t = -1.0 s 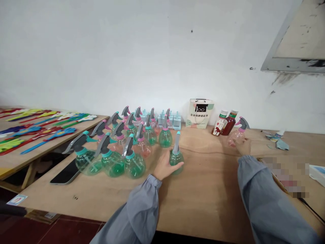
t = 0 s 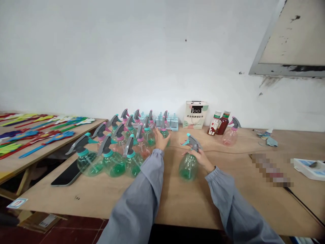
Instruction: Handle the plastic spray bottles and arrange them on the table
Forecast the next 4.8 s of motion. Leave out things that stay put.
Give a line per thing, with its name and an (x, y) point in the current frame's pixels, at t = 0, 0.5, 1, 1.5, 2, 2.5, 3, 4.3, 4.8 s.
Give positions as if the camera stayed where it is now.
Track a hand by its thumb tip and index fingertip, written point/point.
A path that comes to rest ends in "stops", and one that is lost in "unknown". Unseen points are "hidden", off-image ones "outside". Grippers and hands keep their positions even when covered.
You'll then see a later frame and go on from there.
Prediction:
green spray bottle with teal trigger: (189, 163) (188, 170) (188, 171) (189, 174) (188, 173) (187, 172) (186, 171) (240, 156) (242, 147)
green spray bottle with pink trigger: (164, 134) (164, 151) stops
left hand: (171, 134)/(163, 126) (168, 152)/(161, 143) stops
right hand: (186, 150)/(183, 143) (183, 153)/(176, 146) (183, 151)/(178, 149) (185, 154)/(181, 153) (186, 154)/(183, 153) (185, 154)/(181, 150) (186, 152)/(182, 150) (234, 159)/(247, 151) (236, 148)/(249, 145)

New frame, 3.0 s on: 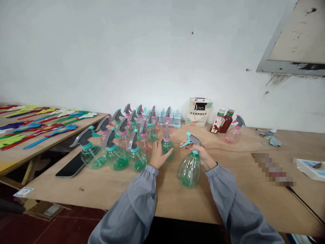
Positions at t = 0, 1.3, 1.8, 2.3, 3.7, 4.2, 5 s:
green spray bottle with teal trigger: (190, 167) (243, 155) (246, 145) stops
green spray bottle with pink trigger: (167, 148) (167, 147) (167, 146) (168, 146) (191, 160) (193, 168) (190, 171)
pink spray bottle with pink trigger: (168, 119) (168, 119) (168, 119) (168, 119) (168, 121) (171, 146) (166, 151)
left hand: (171, 148)/(164, 138) (171, 149)/(164, 138) (171, 149)/(164, 139) (172, 149)/(165, 138) (174, 125)/(169, 121) (177, 153)/(169, 143) (173, 157)/(164, 145)
right hand: (190, 149)/(186, 146) (237, 157)/(251, 150) (240, 147)/(253, 144) (246, 147)/(261, 146) (185, 152)/(187, 139) (192, 150)/(189, 148) (193, 152)/(188, 150)

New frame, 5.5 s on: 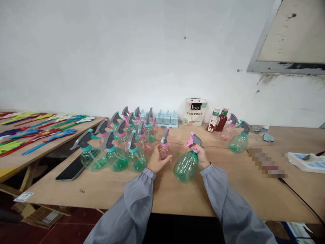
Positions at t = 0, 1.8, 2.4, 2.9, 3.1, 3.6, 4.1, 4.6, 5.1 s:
green spray bottle with pink trigger: (186, 164) hidden (252, 163) (251, 163) stops

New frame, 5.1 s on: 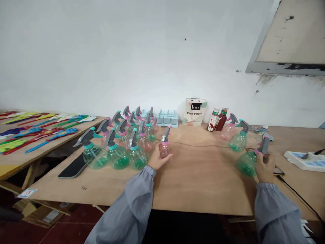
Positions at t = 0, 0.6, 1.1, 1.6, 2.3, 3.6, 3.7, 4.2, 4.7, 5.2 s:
green spray bottle with pink trigger: (249, 161) (250, 161) (259, 159) (256, 153) stops
pink spray bottle with pink trigger: (165, 148) (165, 148) (164, 147) (165, 148) (177, 154) (191, 159) (189, 163) (186, 167) stops
green spray bottle with teal trigger: (138, 157) (138, 157) (138, 157) (138, 157) (138, 157) (165, 145) stops
left hand: (171, 155)/(163, 143) (171, 155)/(163, 143) (171, 155)/(163, 143) (171, 155)/(163, 143) (179, 161)/(175, 146) (171, 149)/(162, 138) stops
right hand: (258, 154)/(262, 154) (254, 152)/(264, 150) (250, 159)/(269, 156) (246, 155)/(263, 150) (185, 152)/(193, 138) (193, 143)/(191, 141) (190, 143)/(187, 140) (185, 147)/(180, 143) (184, 148)/(181, 147) (186, 147)/(184, 147)

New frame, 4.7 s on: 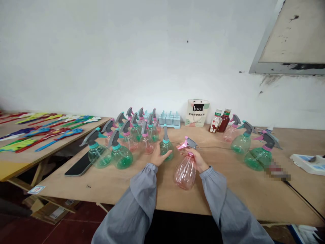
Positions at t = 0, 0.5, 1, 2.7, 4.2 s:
pink spray bottle with pink trigger: (186, 170) (186, 169) (186, 165) hidden (219, 131)
right hand: (185, 149)/(183, 148) (188, 148)/(186, 148) (190, 145)/(189, 143) unknown

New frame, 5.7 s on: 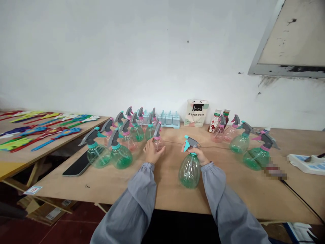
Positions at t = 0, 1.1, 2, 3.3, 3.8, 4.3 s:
green spray bottle with teal trigger: (190, 168) (189, 163) (220, 151) (229, 141) stops
pink spray bottle with pink trigger: (157, 143) (158, 143) (157, 143) (170, 148) (187, 156) (191, 160)
green spray bottle with teal trigger: (151, 131) (151, 131) (151, 131) (151, 131) (152, 132) (158, 135)
left hand: (164, 147)/(155, 137) (163, 147)/(155, 137) (163, 146)/(155, 137) (170, 150)/(167, 140) (160, 138)/(152, 131) (160, 137)/(152, 130)
right hand: (188, 150)/(184, 147) (192, 145)/(189, 142) (221, 138)/(222, 137) (209, 142)/(214, 137) (181, 146)/(183, 136) (190, 146)/(187, 141)

